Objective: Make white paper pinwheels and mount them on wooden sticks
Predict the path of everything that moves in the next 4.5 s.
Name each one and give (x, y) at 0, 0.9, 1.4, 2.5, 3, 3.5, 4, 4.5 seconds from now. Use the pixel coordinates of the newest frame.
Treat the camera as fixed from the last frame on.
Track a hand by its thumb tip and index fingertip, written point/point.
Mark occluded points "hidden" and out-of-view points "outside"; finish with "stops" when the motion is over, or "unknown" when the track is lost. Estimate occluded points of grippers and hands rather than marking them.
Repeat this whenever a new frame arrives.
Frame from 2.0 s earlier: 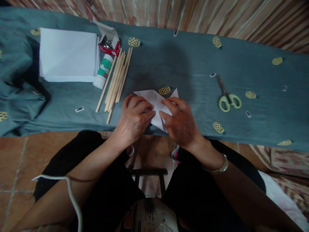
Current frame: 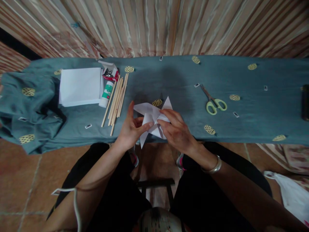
white paper pinwheel: (154, 121) (156, 113) (154, 109) (157, 105) stops
left hand: (154, 123)/(133, 103) (153, 116)/(134, 99) (156, 114)/(136, 93) (159, 111)/(144, 89) (160, 111)/(144, 91) (162, 110)/(145, 89) (162, 113)/(149, 91) (159, 111)/(149, 91)
right hand: (164, 126)/(155, 123) (167, 116)/(159, 115) (162, 117)/(157, 119) (162, 111)/(161, 111) (161, 110)/(161, 111) (161, 111)/(158, 113) (161, 113)/(160, 113) (161, 114)/(157, 109)

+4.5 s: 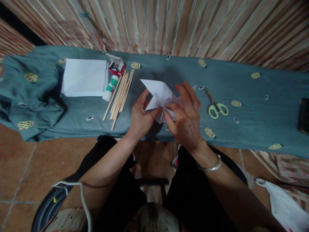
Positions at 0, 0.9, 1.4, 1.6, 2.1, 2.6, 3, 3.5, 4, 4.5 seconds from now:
white paper pinwheel: (162, 103) (164, 105) (162, 104) (163, 104) (165, 105) (166, 106) (164, 104) (168, 107) stops
left hand: (163, 109)/(154, 88) (163, 108)/(156, 93) (160, 105)/(153, 91) (162, 106)/(154, 91) (164, 108)/(157, 93) (166, 108)/(159, 95) (163, 104)/(156, 92) (168, 108)/(161, 95) (170, 109)/(163, 96) (170, 110)/(165, 96)
right hand: (165, 112)/(162, 106) (166, 107)/(172, 99) (173, 108)/(189, 84) (171, 114)/(172, 105) (175, 111)/(176, 111) (174, 110)/(175, 111) (173, 112)/(201, 77) (168, 109)/(177, 96) (169, 108)/(176, 96) (169, 106)/(176, 95)

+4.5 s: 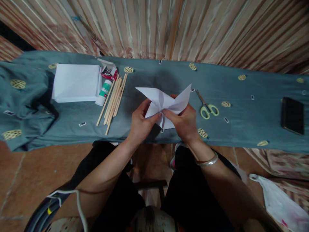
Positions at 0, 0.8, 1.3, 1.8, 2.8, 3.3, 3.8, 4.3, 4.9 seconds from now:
white paper pinwheel: (162, 108) (168, 106) (166, 108) (162, 109) (159, 107) (156, 104) (153, 103) (148, 101) (91, 75)
left hand: (163, 113)/(158, 100) (159, 106)/(161, 106) (167, 116)/(161, 100) (162, 113)/(156, 100) (160, 108)/(153, 102) (157, 107)/(151, 101) (154, 105)/(150, 101) (149, 102)/(144, 98) (86, 74)/(87, 80)
right hand: (162, 109)/(169, 98) (168, 108)/(170, 102) (166, 110)/(167, 106) (162, 111)/(163, 104) (166, 113)/(168, 100) (164, 108)/(168, 96) (186, 90)/(185, 88) (171, 90)/(172, 89) (138, 94)/(137, 96)

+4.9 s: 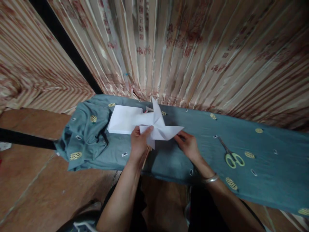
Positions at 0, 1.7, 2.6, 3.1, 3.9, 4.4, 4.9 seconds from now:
white paper pinwheel: (154, 126) (131, 115) (171, 128) (184, 132) (194, 136) stops
left hand: (154, 126)/(148, 127) (132, 115)/(126, 115) (172, 128)/(165, 126) (185, 133)/(179, 129) (194, 140)/(189, 134) (197, 143)/(190, 136) (197, 144)/(190, 137)

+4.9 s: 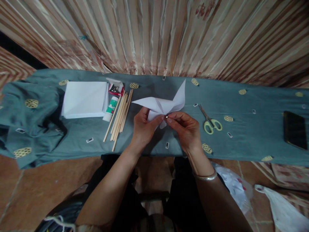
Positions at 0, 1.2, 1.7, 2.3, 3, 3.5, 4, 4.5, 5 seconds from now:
white paper pinwheel: (163, 110) (162, 111) (162, 112) (162, 112) (162, 112) (163, 114) (168, 118) stops
left hand: (165, 116)/(159, 110) (164, 117)/(159, 112) (164, 118)/(159, 112) (166, 119)/(160, 113) (165, 119)/(159, 112) (166, 118)/(159, 112) (171, 123)/(164, 117) (169, 123)/(164, 116) (169, 122)/(163, 114)
right hand: (166, 119)/(169, 118) (166, 121)/(169, 119) (166, 121)/(168, 119) (166, 121)/(169, 119) (166, 119)/(171, 118) (176, 117)/(180, 107) (169, 124)/(169, 120) stops

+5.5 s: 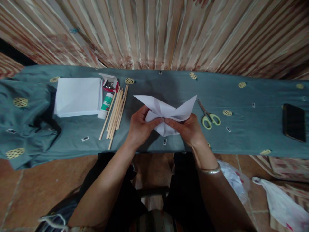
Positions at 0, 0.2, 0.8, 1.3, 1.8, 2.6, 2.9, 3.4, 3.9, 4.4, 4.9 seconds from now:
white paper pinwheel: (164, 115) (163, 115) (163, 115) (162, 115) (162, 117) (174, 113) (174, 117) (172, 117) (174, 132) (181, 153) (189, 183)
wooden stick: hidden hidden hidden hidden hidden hidden (114, 109) (120, 107) (147, 120) (159, 151) (163, 164)
left hand: (164, 118)/(159, 111) (164, 118)/(159, 111) (164, 117)/(159, 110) (163, 118)/(158, 110) (163, 122)/(159, 113) (129, 107)/(126, 99) (121, 110)/(121, 102) (120, 109)/(120, 101) (149, 123)/(149, 119) (169, 152)/(162, 148) (168, 166)/(167, 168)
right hand: (163, 120)/(163, 115) (163, 120)/(163, 114) (163, 119)/(163, 114) (161, 120)/(162, 115) (162, 120)/(164, 117) (174, 117)/(176, 112) (174, 120)/(174, 116) (173, 120)/(173, 116) (177, 134)/(178, 132) (187, 154)/(181, 149) (193, 172)/(181, 171)

